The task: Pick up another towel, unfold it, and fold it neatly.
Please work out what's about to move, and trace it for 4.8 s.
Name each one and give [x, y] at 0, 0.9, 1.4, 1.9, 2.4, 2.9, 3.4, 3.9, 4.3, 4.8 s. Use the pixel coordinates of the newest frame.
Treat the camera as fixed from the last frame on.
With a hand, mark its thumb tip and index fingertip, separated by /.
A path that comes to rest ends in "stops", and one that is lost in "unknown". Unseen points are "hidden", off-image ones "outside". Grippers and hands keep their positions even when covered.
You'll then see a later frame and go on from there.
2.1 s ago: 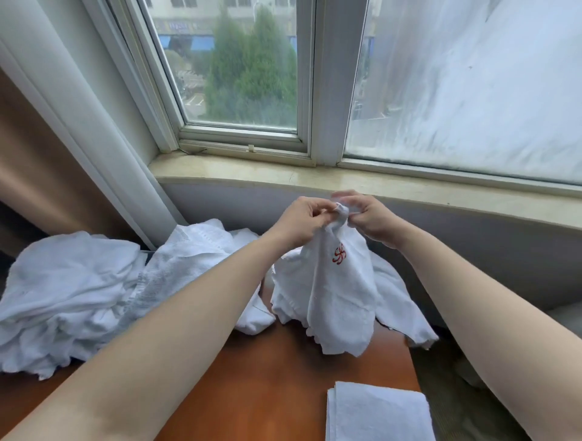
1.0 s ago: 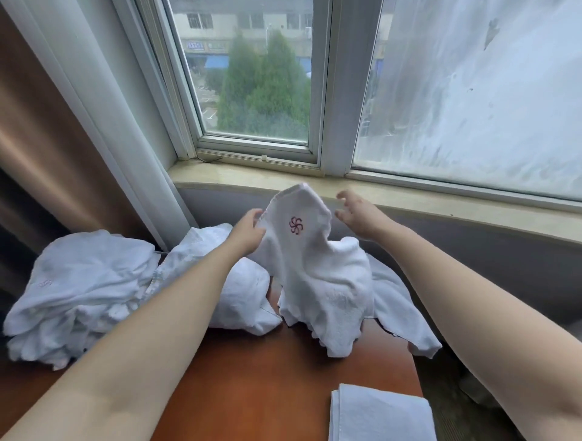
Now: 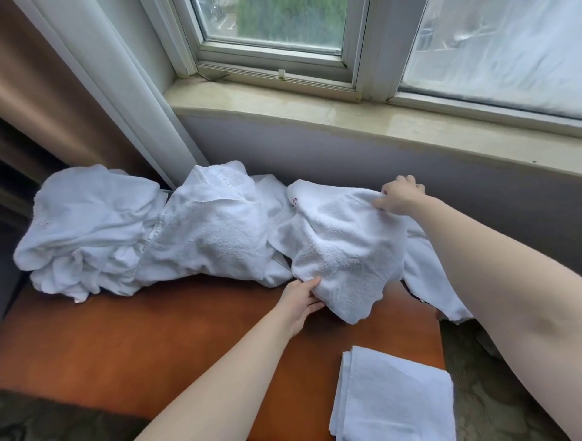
white hand towel with red logo: [346, 247] [316, 227] [296, 217] [279, 156] [282, 138] [262, 153] [266, 130] [256, 135] [269, 149] [271, 174]
left hand: [319, 276]/[322, 274] [266, 199]/[265, 198] [247, 168]/[246, 175] [165, 59]/[166, 76] outside/[135, 2] [135, 39]/[116, 31] [113, 19]/outside [101, 8]/outside [106, 20]/[104, 6] [101, 53]/[104, 62]
right hand: [380, 200]/[386, 205] [420, 170]/[416, 187] [359, 179]/[337, 181] [456, 65]/[475, 75] outside [442, 33]/outside [442, 29]/outside [473, 10]/outside [498, 30]/[504, 5] [483, 80]/[477, 64]

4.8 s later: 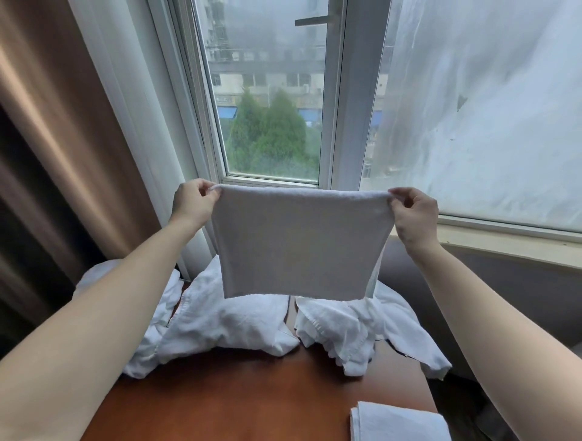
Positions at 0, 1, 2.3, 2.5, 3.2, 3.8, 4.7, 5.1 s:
white hand towel with red logo: [300, 242] [246, 418] [257, 419] [257, 419] [257, 421] [256, 420] [265, 426] [266, 423]
left hand: [218, 187]/[218, 191] [172, 338]/[167, 339] outside outside outside outside outside outside
right hand: [392, 197]/[388, 192] [339, 348]/[340, 351] outside outside outside outside outside outside

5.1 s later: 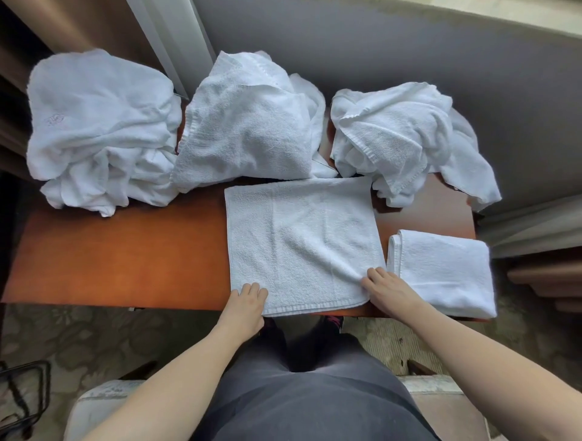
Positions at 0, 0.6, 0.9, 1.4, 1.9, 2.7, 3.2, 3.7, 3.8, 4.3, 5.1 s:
white hand towel with red logo: [304, 246] [298, 233] [297, 231] [298, 231] [301, 211] [316, 96] [303, 274] [303, 258] [302, 253] [305, 250] [315, 256]
left hand: [258, 316]/[256, 298] [239, 281]/[241, 275] [253, 287]/[246, 269] [237, 276]/[234, 277] [221, 224]/[231, 218] [176, 76]/[169, 73] [215, 191]/[213, 196] [237, 193]/[233, 198] [237, 192]/[235, 197] [287, 201]/[286, 203] [350, 196]/[349, 180]
right hand: [382, 295]/[374, 289] [359, 270]/[360, 271] [360, 263]/[362, 267] [362, 261]/[367, 264] [388, 209]/[389, 213] [471, 85]/[468, 100] [397, 197]/[397, 202] [374, 196]/[375, 202] [370, 190]/[371, 194] [367, 254]/[376, 261] [376, 295]/[377, 293]

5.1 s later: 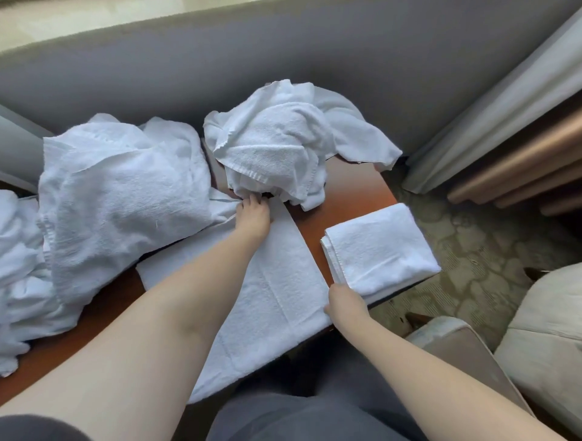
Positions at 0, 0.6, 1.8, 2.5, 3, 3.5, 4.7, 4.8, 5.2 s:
white hand towel with red logo: [259, 296] [267, 300] [212, 318] [229, 317] [224, 314] [198, 293] [245, 301] [245, 302] [260, 290]
left hand: [267, 218]/[259, 201] [280, 203]/[280, 207] [152, 266]/[162, 266] [209, 314]/[186, 322] [194, 307]/[185, 309] [171, 323]/[162, 287] [219, 316]/[214, 316] [219, 314]/[218, 312] [232, 307]/[234, 293]
right hand: [333, 302]/[334, 298] [350, 308]/[354, 297] [225, 395]/[232, 391] [249, 292]/[262, 293] [248, 290]/[252, 276] [246, 288]/[224, 253] [270, 289]/[274, 289] [270, 288]/[270, 289] [289, 282]/[284, 280]

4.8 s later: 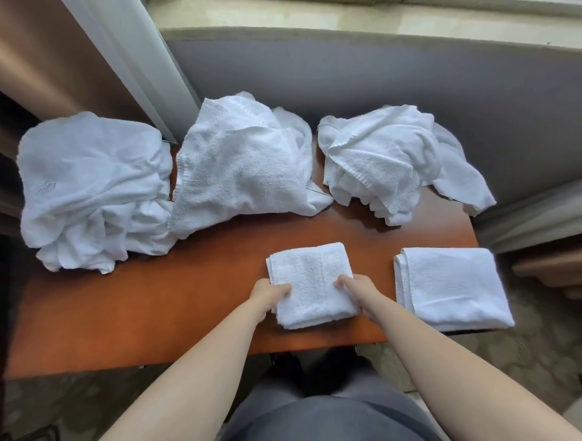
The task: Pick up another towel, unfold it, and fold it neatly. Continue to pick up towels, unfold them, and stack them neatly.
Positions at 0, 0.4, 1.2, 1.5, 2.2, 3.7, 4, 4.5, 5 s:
white hand towel with red logo: [312, 286] [332, 280] [463, 284] [459, 290] [460, 283] stops
white hand towel with flower logo: [379, 159] [379, 159] [379, 159] [379, 159] [379, 159] [394, 145] [399, 138] [379, 160] [379, 161]
left hand: [286, 288]/[284, 286] [303, 285]/[306, 274] [424, 285]/[418, 276] [423, 292]/[415, 280] [386, 215]/[377, 195] [356, 107]/[358, 113] [360, 82]/[363, 87] [344, 133]/[334, 155] [359, 167]/[353, 171]
right hand: [338, 282]/[336, 283] [360, 282]/[354, 279] [498, 286]/[495, 289] [491, 294]/[491, 291] [432, 199]/[431, 186] [428, 71]/[427, 80] [441, 52]/[442, 53] [415, 126]/[424, 123] [415, 129]/[416, 130]

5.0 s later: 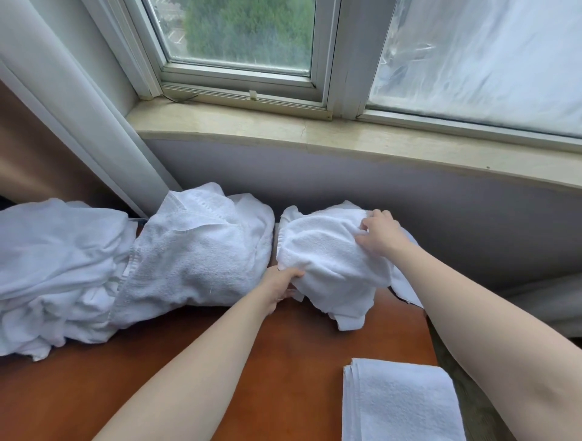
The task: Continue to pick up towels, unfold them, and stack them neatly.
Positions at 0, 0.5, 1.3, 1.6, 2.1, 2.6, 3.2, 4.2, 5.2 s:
white hand towel with flower logo: [333, 259] [343, 253] [340, 259] [338, 257] [351, 257] [343, 256] [348, 260] [296, 279] [253, 276]
left hand: [304, 273]/[301, 273] [270, 240]/[277, 248] [279, 292]/[280, 295] [293, 264]/[299, 276] [298, 229]/[302, 228] [294, 274]/[296, 276] [271, 258]/[270, 272] [185, 188]/[196, 201] [91, 182]/[94, 190]
right hand: [362, 236]/[364, 236] [411, 209]/[420, 220] [405, 219]/[416, 233] [397, 229]/[408, 240] [410, 216]/[416, 228] [410, 223]/[419, 232] [427, 201]/[429, 214] [410, 186]/[409, 195] [394, 201]/[391, 206]

